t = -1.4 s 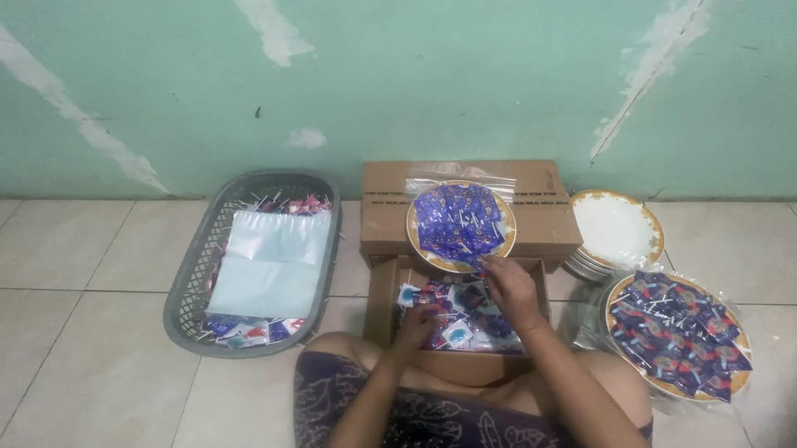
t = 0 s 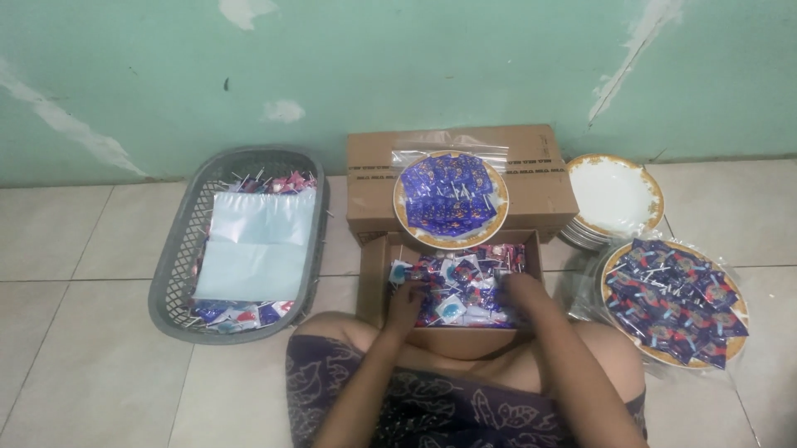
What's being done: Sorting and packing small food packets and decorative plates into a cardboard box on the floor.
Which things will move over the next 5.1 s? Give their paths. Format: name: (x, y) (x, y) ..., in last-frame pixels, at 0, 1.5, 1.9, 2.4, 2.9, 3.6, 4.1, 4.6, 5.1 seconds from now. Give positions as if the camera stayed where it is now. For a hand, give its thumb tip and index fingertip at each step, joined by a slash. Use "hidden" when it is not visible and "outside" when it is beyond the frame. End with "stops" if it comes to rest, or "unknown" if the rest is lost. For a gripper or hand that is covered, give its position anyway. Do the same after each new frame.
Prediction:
purple lollipop packet: hidden hidden hidden hidden (425, 238) (426, 220) hidden hidden hidden
left hand: (420, 294)/(425, 286) (429, 291)/(430, 283) (435, 291)/(436, 284) (441, 295)/(441, 286) (418, 251)/(426, 236) (416, 226)/(424, 216) (409, 242)/(410, 231) (401, 282)/(402, 273) (400, 283)/(406, 276)
right hand: (500, 299)/(502, 295) (520, 282)/(520, 283) (512, 270)/(506, 261) (485, 282)/(484, 274) (490, 295)/(482, 278) (491, 295)/(481, 281) (488, 280)/(479, 268) (465, 234)/(457, 223) (448, 212)/(446, 208)

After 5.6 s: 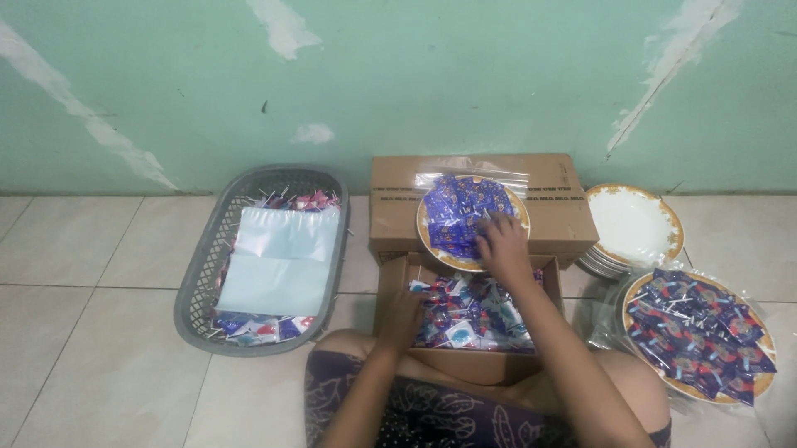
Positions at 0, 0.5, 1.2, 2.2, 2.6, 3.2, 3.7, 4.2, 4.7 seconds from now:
purple lollipop packet: hidden hidden hidden hidden hidden (497, 275) (496, 256) hidden hidden
left hand: (422, 305)/(430, 298) (436, 329)/(441, 313) (447, 335)/(445, 300) (485, 304)/(480, 302) (487, 340)/(489, 327) (441, 288)/(438, 290) (452, 283)/(456, 283) (464, 279)/(468, 277) (422, 288)/(424, 284)
right hand: (477, 238)/(478, 223) (528, 291)/(525, 287) (488, 352)/(503, 317) (509, 301)/(501, 292) (506, 305)/(505, 294) (509, 287)/(505, 284) (492, 268)/(490, 261) (486, 292)/(478, 285) (468, 276)/(467, 274)

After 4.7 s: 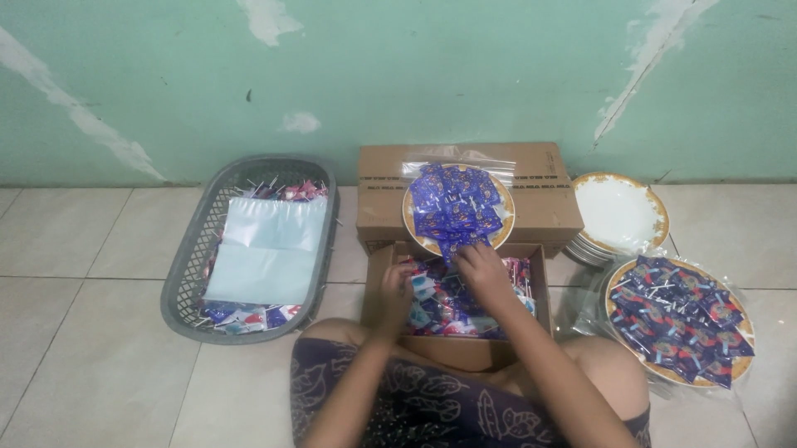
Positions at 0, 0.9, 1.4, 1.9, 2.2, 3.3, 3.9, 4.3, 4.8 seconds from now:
purple lollipop packet: hidden hidden hidden (426, 273) (423, 253) (444, 244) hidden hidden hidden
purple lollipop packet: hidden hidden hidden hidden hidden hidden (504, 263) (500, 250) (494, 238)
left hand: (410, 275)/(412, 271) (448, 305)/(454, 294) (471, 306)/(471, 299) (419, 291)/(426, 263) (419, 265)/(420, 260) (444, 258)/(445, 257) (435, 269)/(438, 259) (415, 301)/(417, 297) (421, 304)/(423, 301)
right hand: (455, 262)/(454, 260) (473, 313)/(479, 296) (501, 287)/(503, 286) (500, 296)/(491, 289) (491, 290)/(492, 286) (515, 274)/(512, 266) (518, 268)/(516, 262) (506, 261)/(500, 259) (505, 253)/(497, 240)

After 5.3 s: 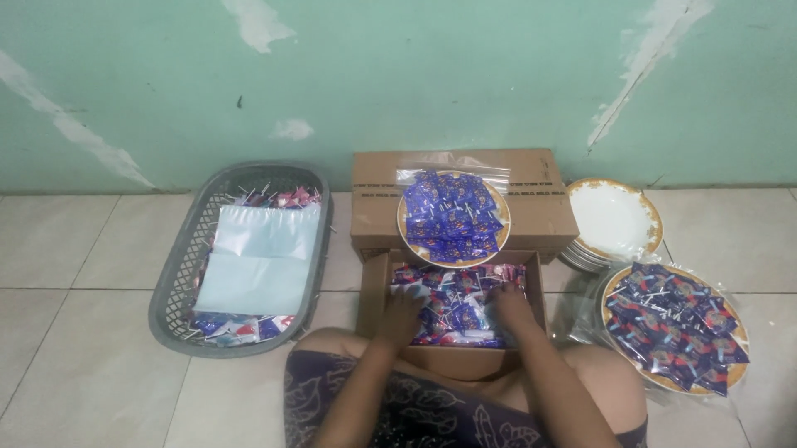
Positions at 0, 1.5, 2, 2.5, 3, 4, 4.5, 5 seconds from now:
purple lollipop packet: hidden hidden (425, 260) (421, 244) hidden hidden hidden hidden
left hand: (420, 320)/(424, 301) (409, 296)/(414, 287) (413, 267)/(426, 258) (441, 280)/(434, 244) (426, 263)/(430, 258) (416, 307)/(419, 300) (456, 320)/(462, 315) (453, 305)/(448, 305)
right hand: (494, 304)/(493, 297) (480, 312)/(483, 302) (476, 311)/(476, 303) (479, 296)/(478, 287) (486, 280)/(492, 274) (478, 298)/(478, 293) (488, 298)/(497, 283) (482, 306)/(479, 299)

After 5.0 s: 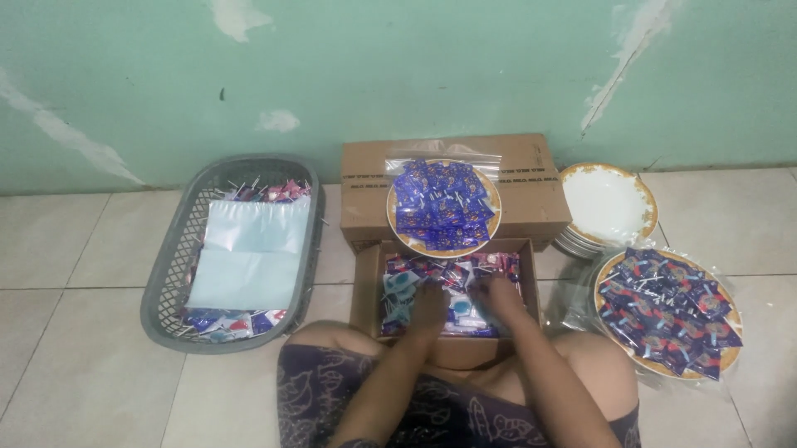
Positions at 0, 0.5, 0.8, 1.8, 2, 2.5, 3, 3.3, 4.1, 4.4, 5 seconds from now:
purple lollipop packet: hidden hidden hidden (451, 285) (478, 252) (444, 232) hidden hidden hidden hidden hidden
left hand: (447, 295)/(442, 295) (448, 300)/(448, 296) (456, 305)/(457, 296) (436, 286)/(436, 282) (407, 283)/(407, 276) (408, 226)/(406, 215) (397, 220)/(400, 208) (394, 216)/(381, 199) (405, 207)/(401, 207) stops
right hand: (475, 296)/(473, 288) (443, 271)/(437, 263) (425, 263)/(424, 259) (459, 293)/(456, 281) (481, 264)/(480, 245) (446, 239)/(440, 232) (433, 225)/(428, 222) (470, 216)/(465, 206) (432, 232)/(430, 221) (434, 232)/(431, 223) (463, 217)/(459, 207)

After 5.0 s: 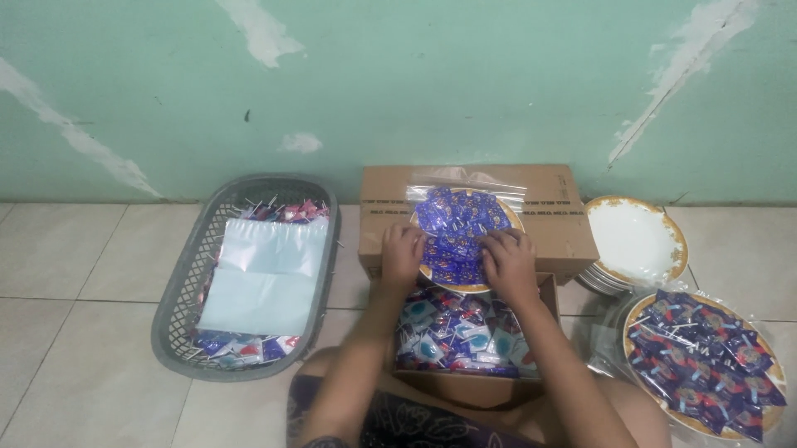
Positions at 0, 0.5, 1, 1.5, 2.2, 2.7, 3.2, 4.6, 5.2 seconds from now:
gold-rimmed plate of purple packets: (467, 240) (472, 249) (470, 257) (464, 261) (449, 260) (448, 252) (447, 251) (454, 228) (454, 228)
left hand: (427, 236)/(424, 236) (408, 242)/(404, 237) (421, 257)/(418, 251) (410, 275)/(412, 271) (402, 279)/(378, 277) (451, 299)/(449, 275) (454, 283)/(453, 285) (398, 284)/(394, 276) (401, 265)/(404, 268)
right hand: (484, 251)/(480, 240) (528, 259)/(515, 261) (523, 262)/(515, 272) (518, 289)/(516, 289) (470, 308)/(481, 296) (467, 295)/(484, 286) (465, 296)/(481, 275) (538, 360)/(526, 366) (514, 271)/(515, 275)

